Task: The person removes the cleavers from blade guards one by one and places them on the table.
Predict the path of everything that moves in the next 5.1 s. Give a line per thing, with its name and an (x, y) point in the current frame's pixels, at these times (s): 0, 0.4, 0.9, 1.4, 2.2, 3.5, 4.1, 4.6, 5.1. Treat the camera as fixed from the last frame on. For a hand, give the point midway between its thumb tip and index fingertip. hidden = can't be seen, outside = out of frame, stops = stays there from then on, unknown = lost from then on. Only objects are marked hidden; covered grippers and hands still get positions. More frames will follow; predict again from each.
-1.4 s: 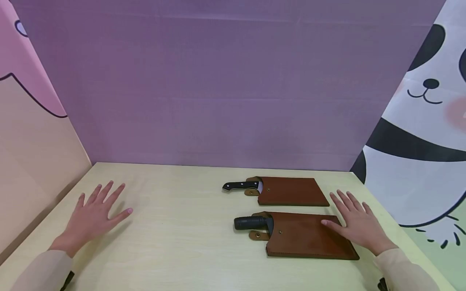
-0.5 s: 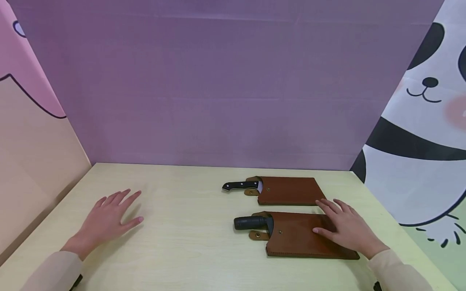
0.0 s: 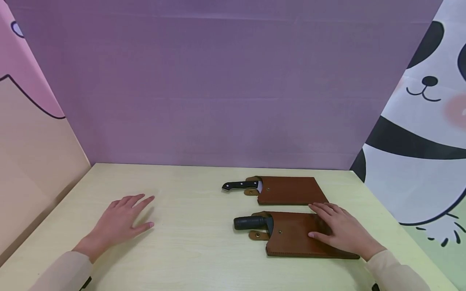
left hand: (166, 208) (175, 211) (189, 214) (205, 218) (229, 219) (261, 220) (266, 222) stops
right hand: (314, 217) (310, 220) (305, 223) (300, 226) stops

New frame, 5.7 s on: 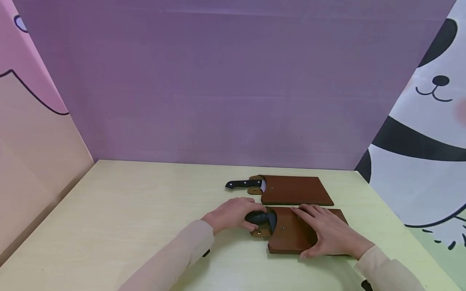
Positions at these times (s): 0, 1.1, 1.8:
left hand: (269, 219) (264, 217) (260, 217)

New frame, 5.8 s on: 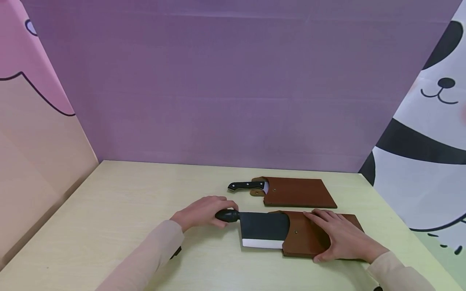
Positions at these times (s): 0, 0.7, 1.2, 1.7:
cleaver with black blade and plain black handle: (260, 227) (257, 226) (253, 226) (248, 225)
brown leather blade guard: (318, 234) (323, 235) (326, 234) (328, 235)
left hand: (241, 216) (237, 215) (234, 215) (229, 214)

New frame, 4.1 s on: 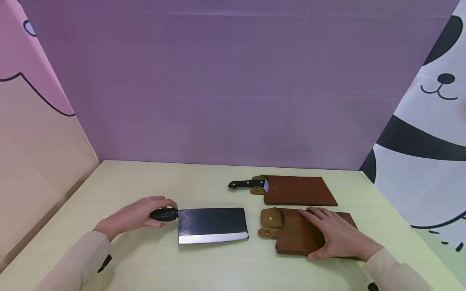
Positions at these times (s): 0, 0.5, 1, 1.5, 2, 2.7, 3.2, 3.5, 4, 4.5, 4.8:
left hand: (182, 214) (177, 216) (176, 217) (177, 217) (176, 218) (177, 218) (184, 213) (192, 210) (210, 206) (226, 199) (232, 195)
right hand: (308, 229) (303, 230) (303, 230) (303, 229) (303, 229) (304, 230) (303, 225) (301, 218) (299, 207) (300, 198) (301, 194)

